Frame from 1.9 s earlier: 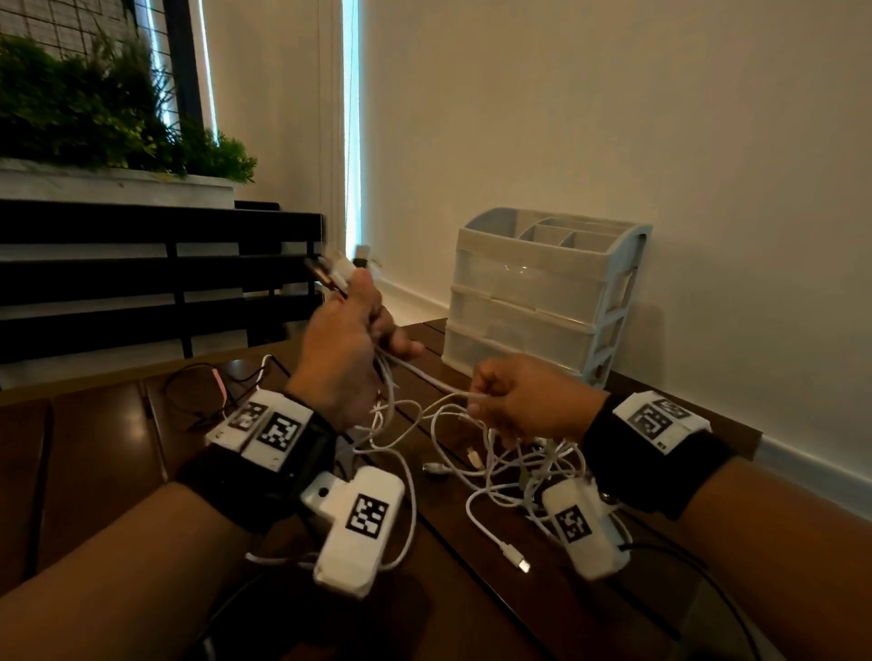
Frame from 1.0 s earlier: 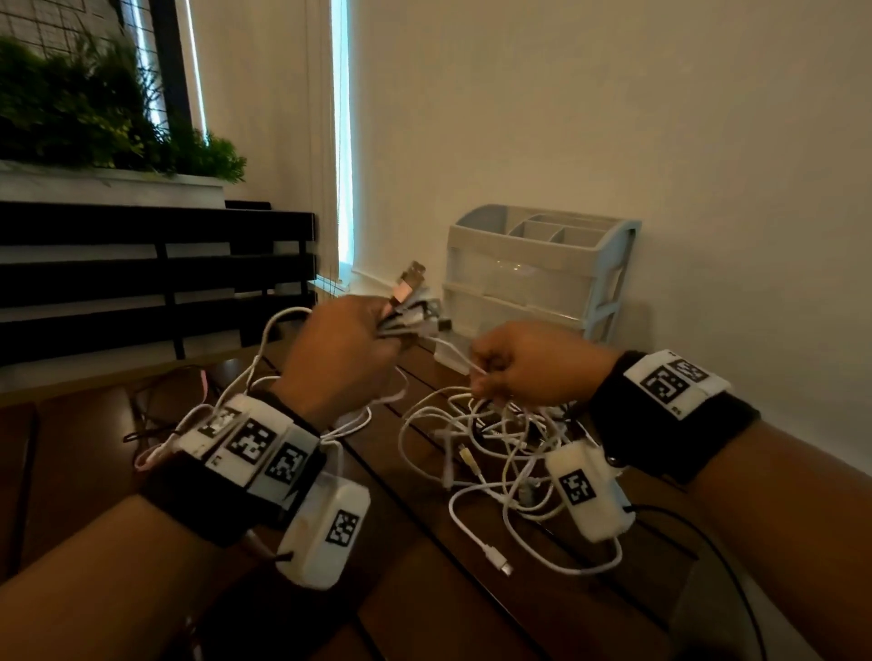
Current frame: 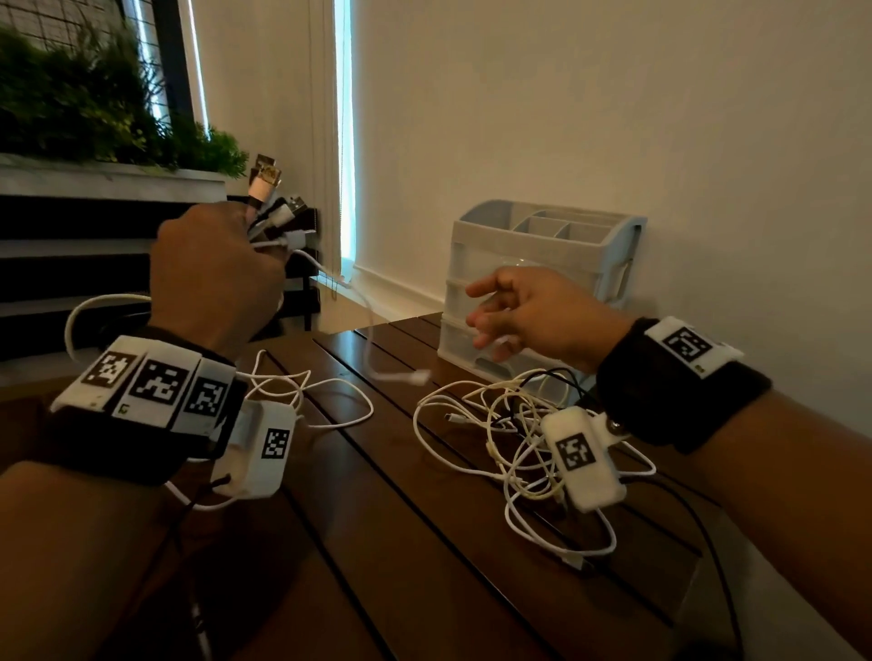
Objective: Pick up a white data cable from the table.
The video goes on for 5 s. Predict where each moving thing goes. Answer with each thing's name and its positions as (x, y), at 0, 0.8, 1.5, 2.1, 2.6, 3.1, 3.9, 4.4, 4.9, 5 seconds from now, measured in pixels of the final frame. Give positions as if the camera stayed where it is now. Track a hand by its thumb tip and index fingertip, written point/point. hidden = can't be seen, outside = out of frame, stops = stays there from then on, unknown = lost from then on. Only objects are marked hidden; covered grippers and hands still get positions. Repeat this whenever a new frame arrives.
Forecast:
bunch of USB cables: (270, 214) (371, 284) (389, 282) (395, 279) (401, 283) (429, 295) (435, 298) (419, 290) (411, 280) (405, 278)
tangle of white data cables: (507, 443) (507, 443) (507, 443) (495, 429) (500, 414) (476, 419) (426, 391) (435, 448) (451, 435) (453, 431)
left hand: (284, 231)/(254, 227) (391, 297)/(368, 295) (415, 293)/(394, 321) (420, 281)/(396, 319) (422, 296)/(405, 325) (460, 313)/(444, 334) (460, 325)/(452, 337) (440, 318)/(432, 331) (437, 307)/(438, 321) (428, 301)/(431, 315)
right hand: (481, 319)/(469, 299) (518, 406)/(517, 409) (554, 505)/(585, 493) (542, 494)/(557, 475) (498, 322)/(506, 333) (471, 308)/(465, 303) (412, 475)/(375, 461) (435, 435)/(384, 408) (417, 374)/(405, 378) (416, 371)/(398, 366)

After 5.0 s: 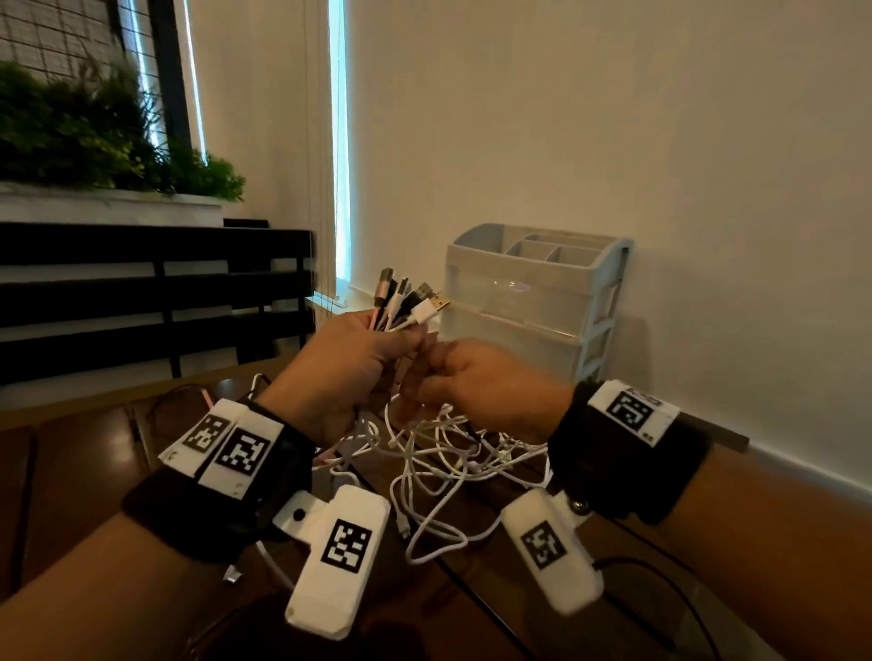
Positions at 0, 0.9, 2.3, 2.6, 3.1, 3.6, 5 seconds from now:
bunch of USB cables: (401, 305) (314, 246) (403, 336) (306, 317) (375, 340) (340, 332) (366, 317)
tangle of white data cables: (450, 457) (472, 435) (437, 439) (424, 436) (416, 435) (428, 436) (417, 448)
left hand: (424, 327)/(427, 341) (345, 241)/(343, 297) (398, 358)/(393, 371) (306, 336)/(292, 341) (388, 366)/(373, 381) (327, 349)/(320, 352) (367, 321)/(368, 332)
right hand: (413, 395)/(395, 391) (476, 389)/(487, 412) (406, 363)/(411, 382) (419, 348)/(428, 368) (403, 342)/(409, 356) (452, 379)/(463, 385) (438, 368)/(425, 366)

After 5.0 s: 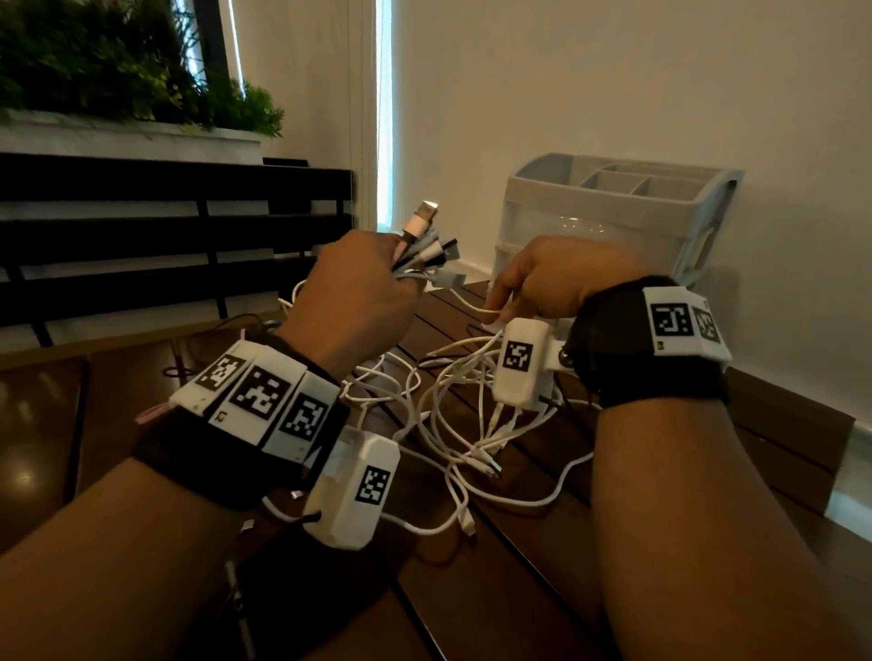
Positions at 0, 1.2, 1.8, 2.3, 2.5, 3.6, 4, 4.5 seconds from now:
bunch of USB cables: (421, 253) (438, 269) (379, 207) (387, 221) (363, 211) (466, 267) (451, 273) (441, 251)
tangle of white data cables: (474, 406) (470, 349) (489, 351) (533, 379) (544, 384) (540, 391) (537, 399) (543, 384)
left hand: (421, 258)/(422, 271) (463, 294)/(438, 317) (407, 239)/(395, 251) (411, 250)/(402, 258) (394, 238)/(387, 247) (476, 296)/(459, 314) (455, 296)/(437, 309) (459, 271)/(449, 278)
right hand: (498, 317)/(483, 314) (481, 306)/(474, 311) (479, 313)/(479, 305) (517, 339)/(530, 331) (544, 345)/(552, 344) (475, 324)/(485, 331) (478, 337)/(482, 334) (545, 329)/(551, 336)

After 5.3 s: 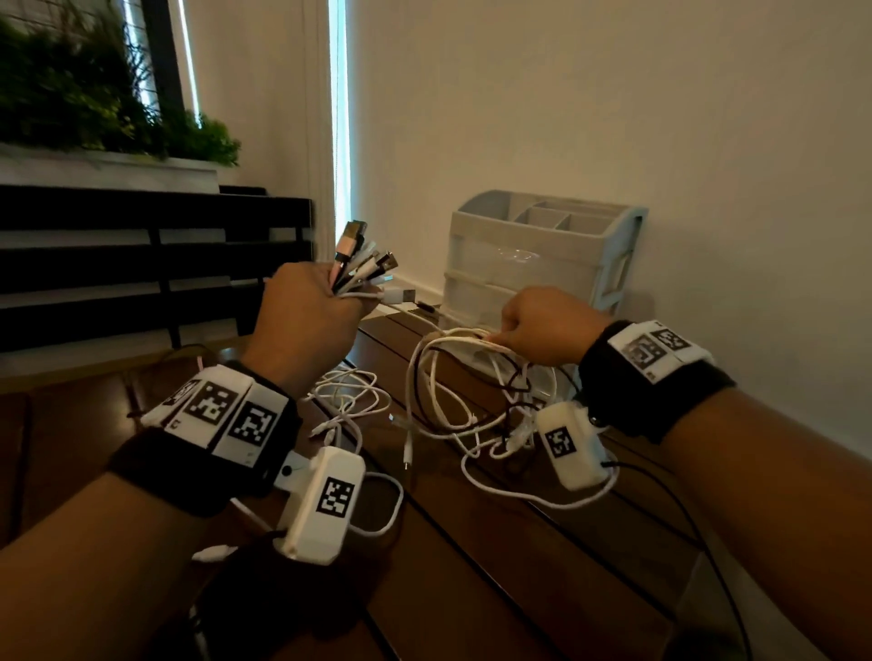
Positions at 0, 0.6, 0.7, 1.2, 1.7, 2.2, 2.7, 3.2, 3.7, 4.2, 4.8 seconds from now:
bunch of USB cables: (358, 267) (334, 256) (339, 261) (344, 256) (414, 275) (339, 249) (340, 209) (319, 179) (354, 208) (364, 220) (369, 232)
tangle of white data cables: (474, 395) (497, 389) (503, 377) (503, 414) (492, 402) (496, 397) (490, 395) (493, 401) (493, 401) (492, 390) (483, 389)
left hand: (378, 288)/(377, 295) (358, 271)/(355, 266) (364, 273)/(358, 270) (373, 273)/(362, 280) (417, 296)/(406, 318) (357, 265)/(343, 280) (356, 223)/(352, 243) (342, 200)/(328, 227) (362, 231)/(339, 267) (373, 240)/(361, 275) (382, 252)/(365, 295)
right hand: (481, 340)/(506, 341) (544, 377)/(530, 378) (552, 363)/(520, 357) (456, 353)/(465, 367) (437, 330)/(433, 354) (472, 345)/(487, 361) (460, 286)/(460, 300) (444, 339)/(436, 330) (531, 401)/(526, 404) (492, 407)/(497, 400) (498, 361)/(495, 366)

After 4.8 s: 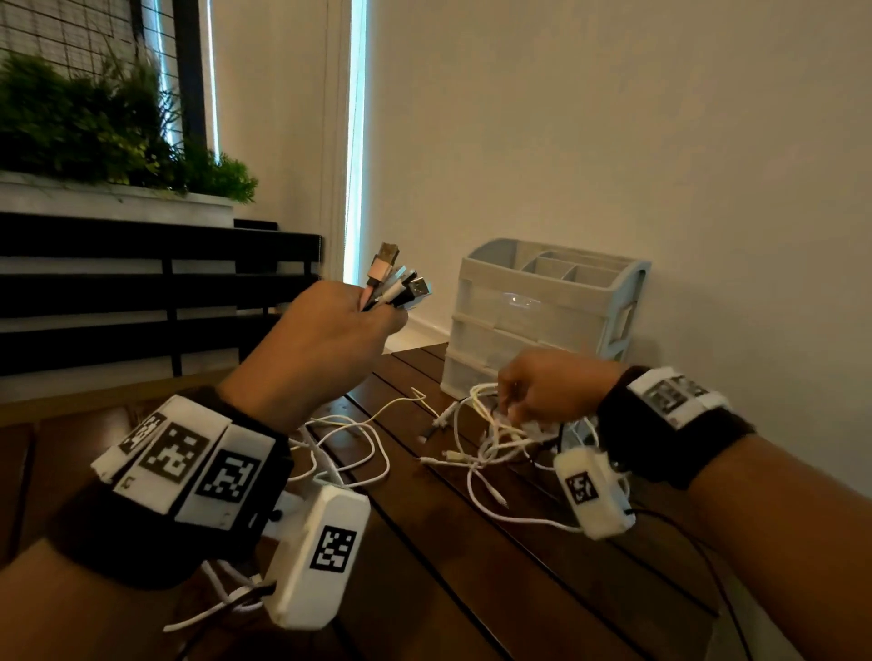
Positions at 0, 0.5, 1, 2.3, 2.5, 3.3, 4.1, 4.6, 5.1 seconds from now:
bunch of USB cables: (390, 285) (421, 341) (421, 333) (348, 273) (331, 262) (334, 247) (360, 286) (438, 355) (412, 353)
tangle of white data cables: (493, 439) (476, 451) (462, 488) (481, 461) (492, 460) (522, 448) (518, 454) (492, 481) (482, 459)
left hand: (402, 304)/(383, 344) (451, 381)/(452, 383) (455, 347)/(457, 379) (374, 274)/(391, 301) (364, 260)/(379, 290) (369, 254)/(363, 305) (387, 296)/(365, 333) (459, 383)/(445, 394) (430, 377)/(418, 390)
right hand: (507, 410)/(504, 414) (479, 350)/(477, 350) (435, 429)/(428, 401) (489, 470)/(471, 428) (499, 456)/(501, 416) (534, 436)/(533, 433) (494, 424)/(505, 433) (452, 421)/(450, 397) (493, 475)/(485, 449)

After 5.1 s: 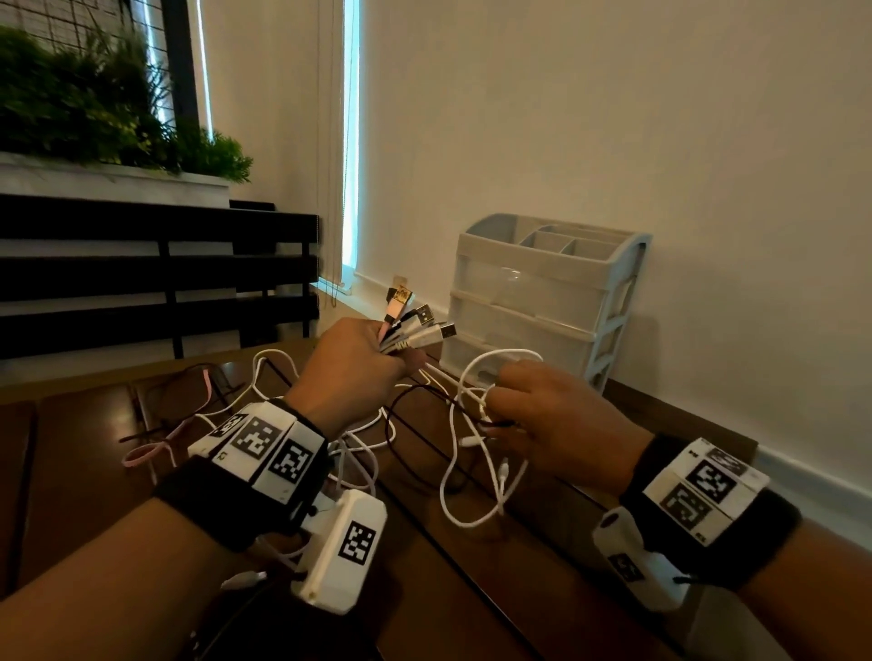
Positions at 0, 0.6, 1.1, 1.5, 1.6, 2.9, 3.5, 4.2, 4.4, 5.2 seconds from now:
bunch of USB cables: (407, 326) (400, 305) (362, 289) (375, 290) (379, 298) (409, 324) (410, 335) (416, 337) (388, 313) (412, 335)
tangle of white data cables: (477, 429) (508, 451) (512, 427) (501, 463) (498, 470) (474, 423) (483, 430) (469, 451) stops
left hand: (426, 350)/(414, 363) (420, 329)/(406, 342) (389, 313)/(372, 324) (398, 317)/(383, 326) (382, 329)/(376, 329) (428, 353)/(409, 364) (420, 365)/(406, 378) (423, 369)/(412, 382) (406, 336)/(393, 355) (422, 359)/(411, 373)
right hand: (489, 446)/(481, 421) (492, 401)/(508, 392) (552, 422)/(526, 386) (495, 424)/(503, 426) (488, 412)/(503, 424) (510, 409)/(506, 389) (500, 376)/(513, 378) (451, 395)/(447, 390) (459, 383)/(469, 385) (474, 379)/(476, 373)

